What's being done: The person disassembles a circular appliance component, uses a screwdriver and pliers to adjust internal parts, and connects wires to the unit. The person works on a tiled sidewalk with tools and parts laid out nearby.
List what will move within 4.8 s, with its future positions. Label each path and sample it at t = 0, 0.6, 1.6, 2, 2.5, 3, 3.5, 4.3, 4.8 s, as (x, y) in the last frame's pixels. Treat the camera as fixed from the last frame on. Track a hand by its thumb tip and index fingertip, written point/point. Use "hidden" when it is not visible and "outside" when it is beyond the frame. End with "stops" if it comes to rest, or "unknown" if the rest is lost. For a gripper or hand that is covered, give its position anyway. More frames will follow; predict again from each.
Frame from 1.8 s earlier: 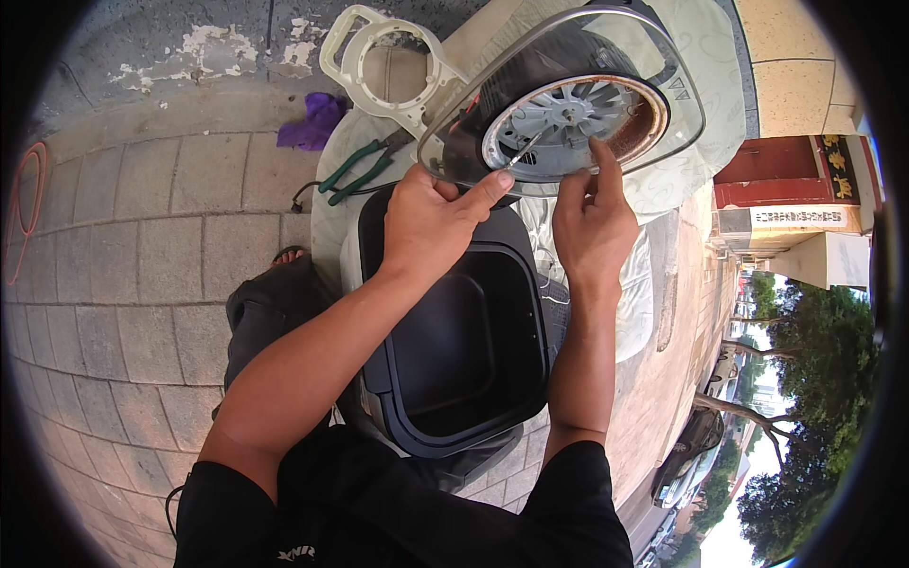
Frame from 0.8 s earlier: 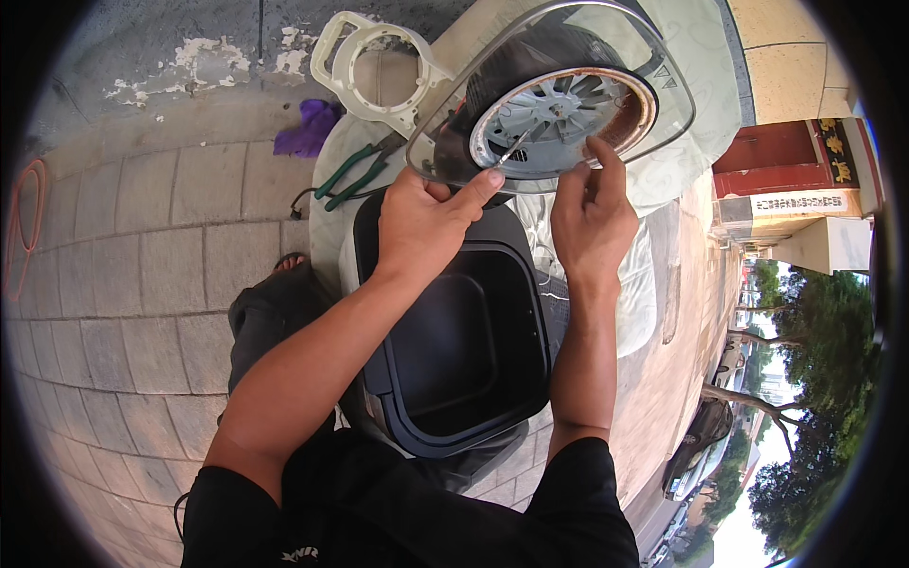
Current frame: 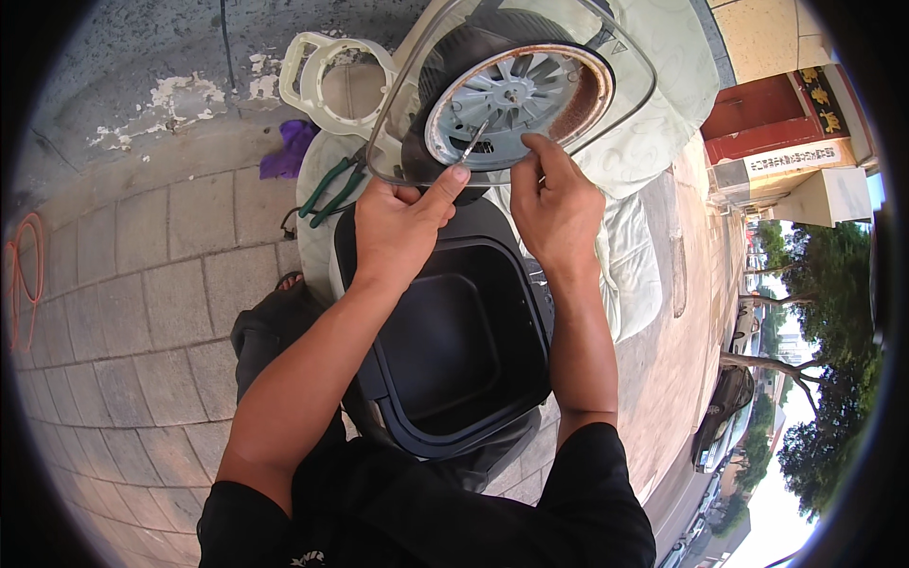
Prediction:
right hand: (531, 160)/(532, 139) (543, 159)/(550, 130) (549, 148)/(567, 103) (539, 158)/(540, 136) (549, 158)/(552, 134) (542, 158)/(548, 123) (543, 154)/(546, 129) (548, 152)/(572, 100) (543, 153)/(553, 117)

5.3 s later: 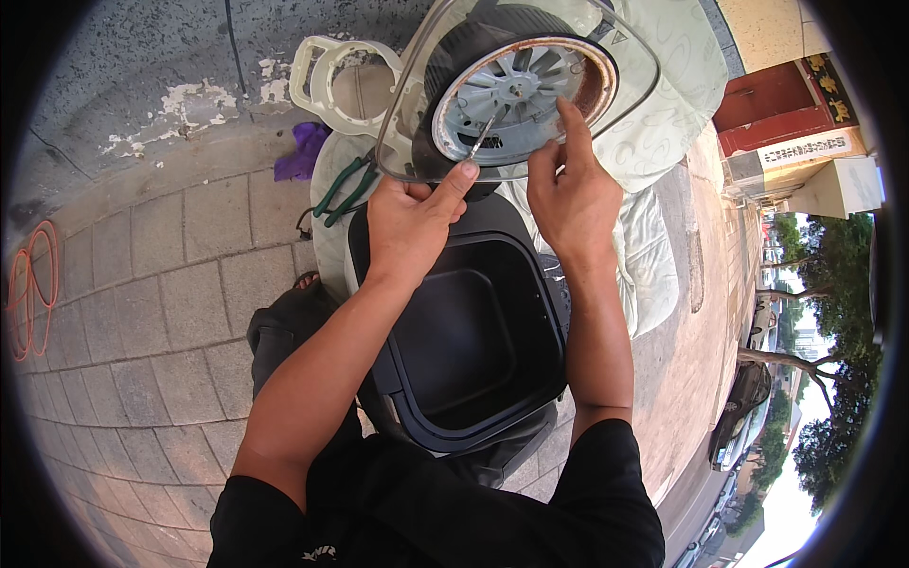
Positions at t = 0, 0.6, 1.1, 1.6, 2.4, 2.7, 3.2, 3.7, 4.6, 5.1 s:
yellow-handled screwdriver: (476, 148) (476, 148) (475, 149) (474, 148) (472, 151) (463, 151) (333, 175) (441, 273) (479, 315) (479, 315)
air fryer glass lid with fan: (517, 89) (517, 90) (517, 91) (515, 90) (513, 91) (507, 92) (497, 87) (507, 86) (484, 77) (488, 79)
air fryer body with black pot: (463, 332) (463, 332) (463, 332) (463, 332) (463, 332) (463, 332) (466, 335) (483, 338) (467, 333) (477, 344)
left hand: (476, 166)/(443, 191) (476, 165)/(444, 193) (476, 166)/(439, 193) (475, 166)/(438, 195) (471, 166)/(437, 192) (460, 171)/(428, 198) (396, 153)/(358, 149) (481, 226)/(471, 234) (430, 123)/(295, 55) (448, 119)/(327, 40)
right hand: (552, 147)/(563, 107) (549, 150)/(551, 123) (553, 148)/(555, 121) (537, 153)/(539, 121) (521, 154)/(521, 126) (524, 152)/(526, 124) (503, 140)/(518, 138) (550, 176)/(540, 180) (496, 204)/(523, 199) (479, 123)/(581, 129)

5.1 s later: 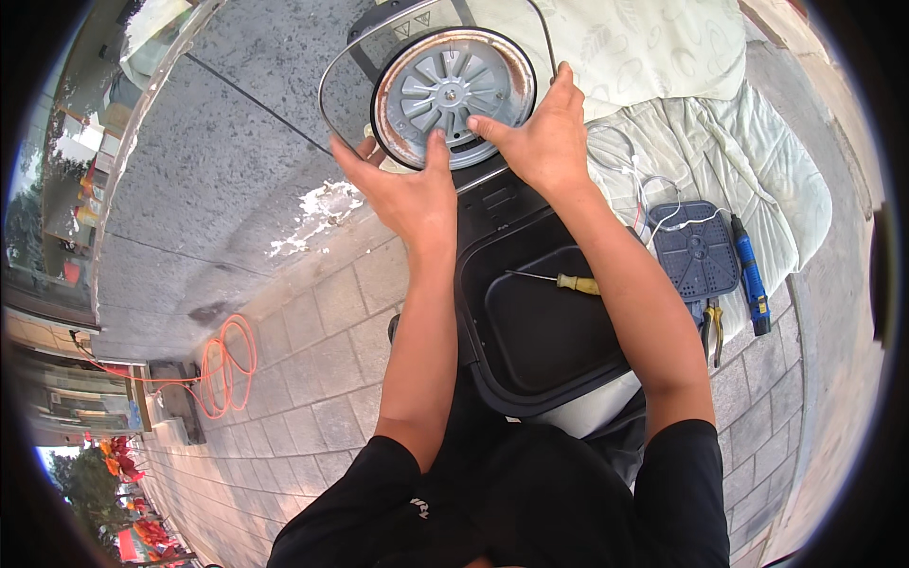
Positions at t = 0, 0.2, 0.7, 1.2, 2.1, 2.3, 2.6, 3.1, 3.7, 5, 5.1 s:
left hand: (444, 140)/(334, 145) (439, 138)/(334, 142) (437, 139)/(338, 143) (437, 138)/(338, 140) (438, 136)/(339, 141) (441, 138)/(349, 139) (398, 157)/(356, 144) (379, 171)/(377, 151) (373, 172)/(383, 152) (369, 167)/(388, 148) (371, 166)/(388, 147)
right hand: (476, 126)/(573, 71) (473, 125)/(571, 71) (472, 123)/(570, 71) (473, 122)/(568, 70) (475, 123)/(567, 71) (496, 117)/(572, 65) (520, 122)/(490, 78) (514, 153)/(507, 148) (519, 137)/(497, 100) (532, 166)/(529, 167) (533, 162)/(520, 145)

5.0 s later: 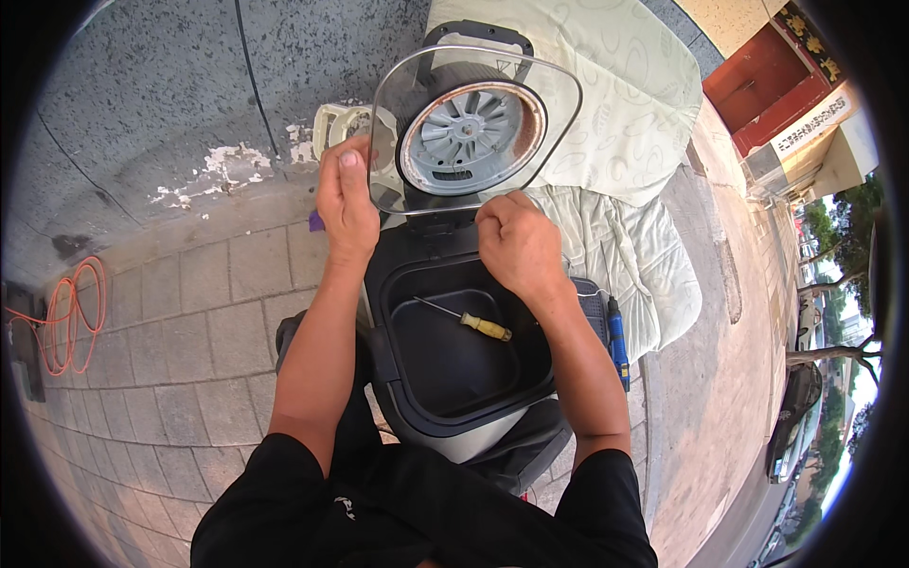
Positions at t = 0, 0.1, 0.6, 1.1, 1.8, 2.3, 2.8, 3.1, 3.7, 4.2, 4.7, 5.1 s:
yellow-handled screwdriver: (472, 321) (472, 321) (472, 321) (472, 321) (472, 321) (472, 321) (464, 316) (453, 313) (632, 331) (554, 370) (554, 379) (554, 386)
air fryer glass lid with fan: (467, 129) (468, 130) (468, 129) (468, 129) (464, 129) (467, 156) (475, 135) (471, 130) (478, 138) (493, 137) (484, 136) (478, 131)
left hand: (348, 153)/(367, 142) (350, 153)/(367, 141) (368, 155)/(379, 135) (365, 151)/(382, 134) (359, 146)/(379, 127) (337, 151)/(359, 134) (344, 156)/(356, 134) (338, 155)/(353, 137) (331, 141)/(358, 125) (364, 155)/(371, 131) (409, 170)/(379, 125) (415, 168)/(384, 120)
right hand: (492, 215)/(487, 214) (495, 212)/(489, 193) (504, 208)/(499, 209) (497, 216)/(490, 215) (532, 245)/(525, 239) (525, 319)/(525, 310) (475, 335)/(478, 317) (465, 324)/(465, 312) (614, 340)/(613, 331) (547, 372)/(553, 373) (542, 376)/(549, 374) (576, 349)/(580, 349)

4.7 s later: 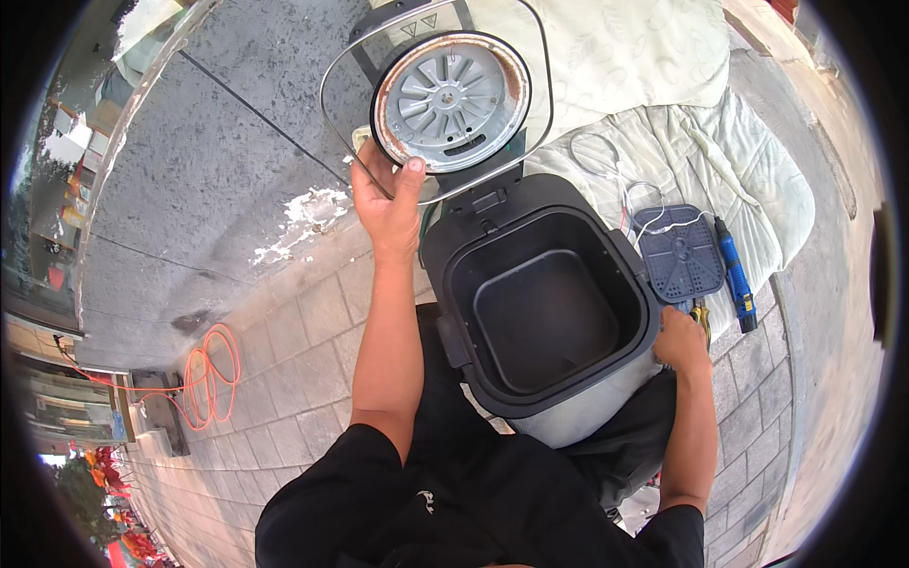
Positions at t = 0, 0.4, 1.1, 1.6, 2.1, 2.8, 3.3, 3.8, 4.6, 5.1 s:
yellow and black pliers: (700, 315) (700, 315) (700, 315) (700, 315) (699, 313) (748, 346) (525, 181) (496, 157) (484, 145) (476, 138)
left hand: (417, 159)/(381, 132) (424, 155)/(384, 126) (407, 151)/(368, 124) (343, 200)/(325, 187) (412, 216)/(400, 194) (384, 87)/(333, 28) (459, 57)/(470, 14) (409, 150)/(326, 129) (404, 120)/(428, 114) (401, 116)/(426, 107)
right hand: (658, 327)/(666, 324) (685, 289)/(691, 287) (739, 340)/(748, 330) (700, 421)/(705, 415) (687, 333)/(698, 330) (723, 398)/(724, 370) (555, 253)/(522, 216) (544, 208)/(503, 183) (542, 197)/(495, 175) (538, 184)/(490, 168)

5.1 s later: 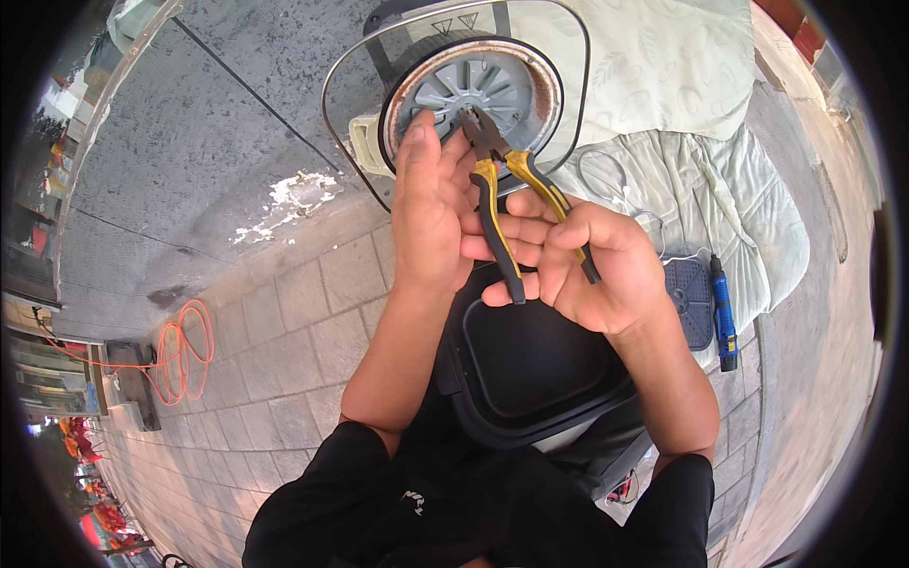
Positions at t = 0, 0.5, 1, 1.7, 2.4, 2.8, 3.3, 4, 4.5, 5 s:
left hand: (417, 128)/(442, 113) (410, 127)/(446, 117) (413, 133)/(455, 121) (430, 135)/(463, 122) (446, 123)/(480, 124) (443, 119)/(476, 123) (443, 122)/(474, 122) (477, 130)/(435, 126) (481, 130)/(439, 126) (485, 131)/(444, 126)
right hand: (561, 232)/(512, 205) (557, 222)/(532, 206) (548, 229)/(521, 213) (535, 224)/(511, 213) (560, 225)/(525, 210) (553, 219)/(525, 208) (553, 218)/(535, 204) (546, 221)/(515, 209) (534, 202)/(516, 208) (536, 211)/(524, 208)

